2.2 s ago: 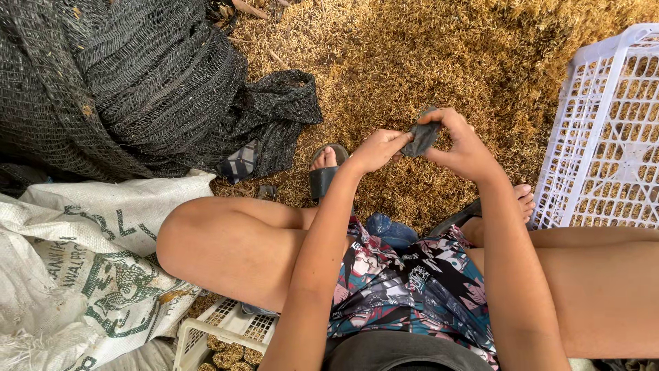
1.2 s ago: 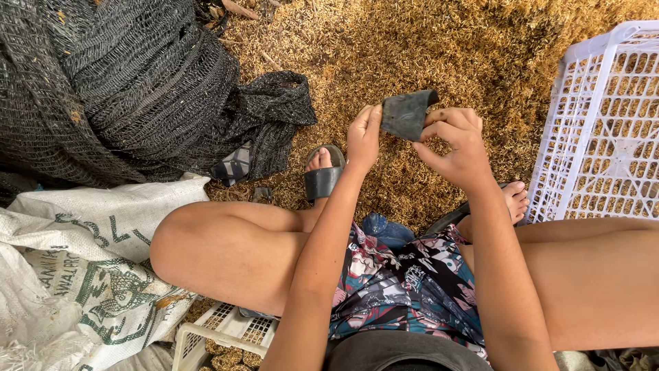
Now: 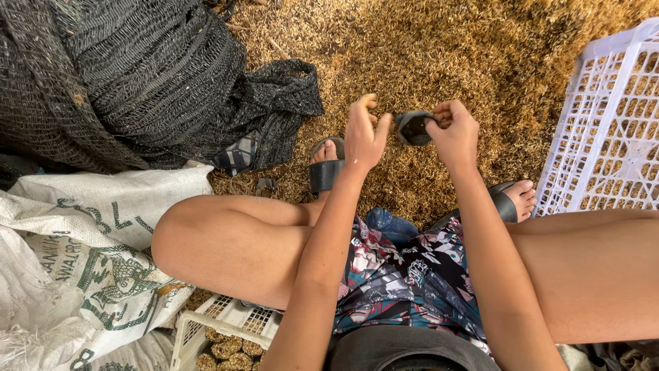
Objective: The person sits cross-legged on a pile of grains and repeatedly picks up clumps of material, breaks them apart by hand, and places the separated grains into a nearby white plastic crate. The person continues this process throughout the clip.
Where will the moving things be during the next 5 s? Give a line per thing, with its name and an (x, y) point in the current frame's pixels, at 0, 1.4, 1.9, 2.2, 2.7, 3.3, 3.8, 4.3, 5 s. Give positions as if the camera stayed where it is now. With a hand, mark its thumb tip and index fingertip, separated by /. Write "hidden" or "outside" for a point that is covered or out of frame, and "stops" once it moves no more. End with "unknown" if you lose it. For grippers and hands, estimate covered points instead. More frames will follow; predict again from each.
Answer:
small black plastic seedling pot: (414, 128) (391, 126) (432, 138) (432, 148) (419, 140) (420, 142) (417, 145) (424, 143) (424, 149)
left hand: (391, 116)/(374, 96) (383, 132)/(383, 115) (419, 146)/(428, 123) (422, 158)/(427, 134) (406, 148)/(408, 122) (410, 149)/(411, 124) (406, 145)/(411, 136) (411, 149)/(417, 131) (422, 146)/(412, 135)
right hand: (428, 121)/(435, 113) (422, 134)/(432, 104) (447, 134)/(450, 128) (433, 147)/(443, 142) (455, 125)/(452, 116) (432, 166)/(429, 153) (427, 143)/(426, 136) (418, 150)/(414, 147) (439, 154)/(448, 148)

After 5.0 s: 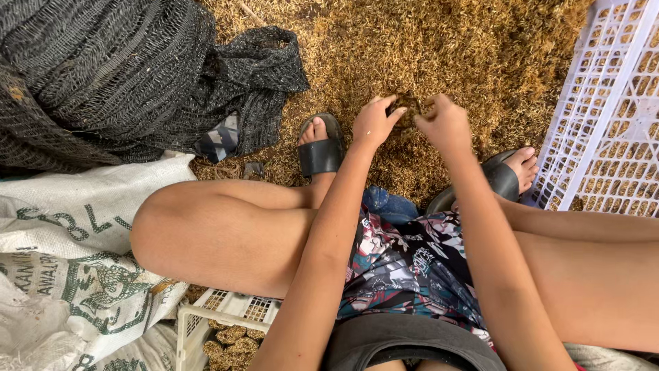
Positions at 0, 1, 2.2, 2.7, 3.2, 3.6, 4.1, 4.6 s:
left hand: (405, 107)/(394, 95) (402, 104)/(386, 110) (404, 109)/(400, 99) (401, 104)/(400, 94) (408, 109)/(409, 105) (392, 91)/(386, 95) (391, 124)/(378, 129) (402, 131)/(398, 139)
right hand: (423, 115)/(433, 107) (424, 122)/(423, 104) (416, 156)/(432, 149) (401, 147)/(412, 120) (393, 155)/(401, 121) (435, 111)/(430, 98) (423, 131)/(425, 126) (416, 133)/(413, 124)

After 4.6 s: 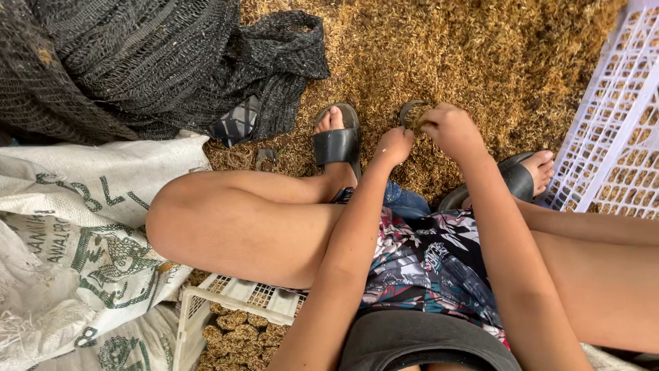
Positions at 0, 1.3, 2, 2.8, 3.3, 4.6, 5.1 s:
left hand: (412, 127)/(407, 136) (401, 101)/(393, 118) (424, 108)/(426, 104) (431, 112)/(432, 101) (409, 102)/(404, 99) (414, 110)/(391, 116) (404, 113)/(395, 117)
right hand: (426, 129)/(423, 121) (430, 140)/(416, 122) (406, 149)/(425, 117) (422, 143)/(438, 113) (433, 126)/(434, 113) (433, 148)/(440, 140) (424, 140)/(417, 108)

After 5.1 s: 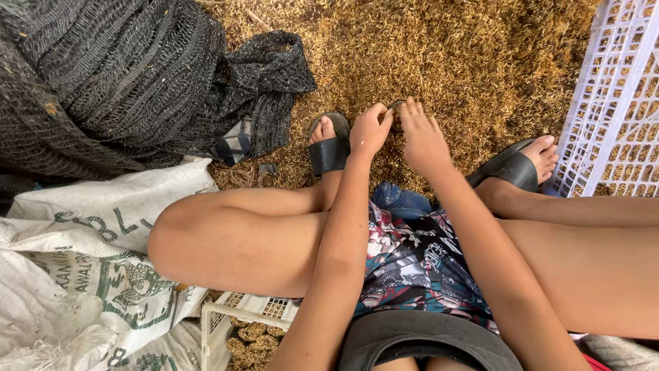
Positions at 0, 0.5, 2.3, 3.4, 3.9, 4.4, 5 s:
small black plastic seedling pot: (397, 111) (407, 112) outside (583, 196) hidden hidden hidden
left hand: (393, 111)/(385, 116) (407, 100)/(402, 90) (306, 71)/(330, 79) (308, 96)/(319, 102) (351, 84)/(365, 89) (394, 74)/(403, 72) (431, 81)/(433, 74)
right hand: (416, 135)/(404, 104) (442, 113)/(438, 100) outside (627, 198)/(658, 186) outside unknown

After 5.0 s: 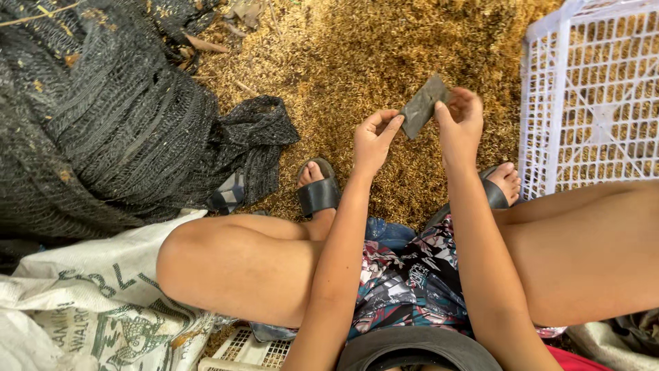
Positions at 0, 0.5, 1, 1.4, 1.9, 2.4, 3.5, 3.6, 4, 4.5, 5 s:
small black plastic seedling pot: (423, 106) (395, 109) (385, 127) (377, 128) (383, 126) (367, 155) (335, 142) (340, 142) (361, 145) (383, 153) (377, 155)
left hand: (399, 118)/(401, 113) (400, 120)/(387, 111) (384, 124)/(371, 108) (368, 128)/(362, 122) (376, 138)/(374, 138) (358, 152)/(358, 154) (333, 153)/(332, 137) (335, 152)/(333, 135) (353, 151)/(353, 132) (377, 159)/(375, 136) (369, 166)/(369, 140)
right hand: (440, 102)/(451, 91) (409, 117)/(411, 113) (394, 126)/(400, 117) (400, 127)/(396, 124) (389, 141)/(384, 136) (367, 155)/(370, 152) (387, 136)/(389, 133) (385, 121)/(384, 106) (388, 157)/(383, 140) (393, 143)/(391, 137) (386, 183)/(387, 152)

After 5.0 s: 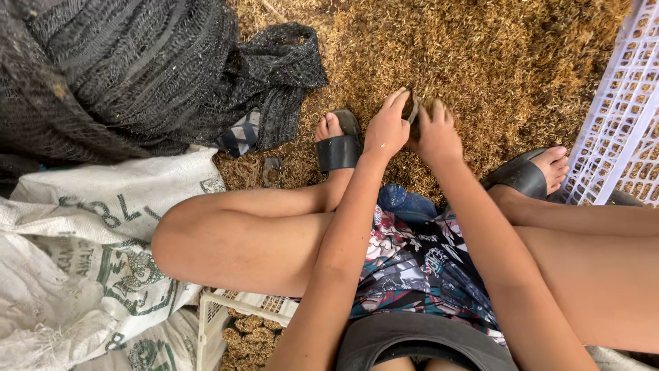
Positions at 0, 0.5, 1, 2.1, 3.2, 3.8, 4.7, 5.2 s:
left hand: (401, 121)/(407, 92) (404, 116)/(412, 89) (404, 117)/(409, 90) (405, 97)/(407, 87) (410, 98)/(402, 105) (401, 96)/(395, 113) (410, 99)/(408, 90) (402, 104)/(385, 114)
right hand: (415, 143)/(422, 109) (437, 121)/(441, 106) (413, 116)/(417, 97) (447, 140)/(450, 121) (407, 141)/(417, 104) (431, 119)/(430, 111) (422, 126)/(427, 116) (412, 137)/(404, 116)

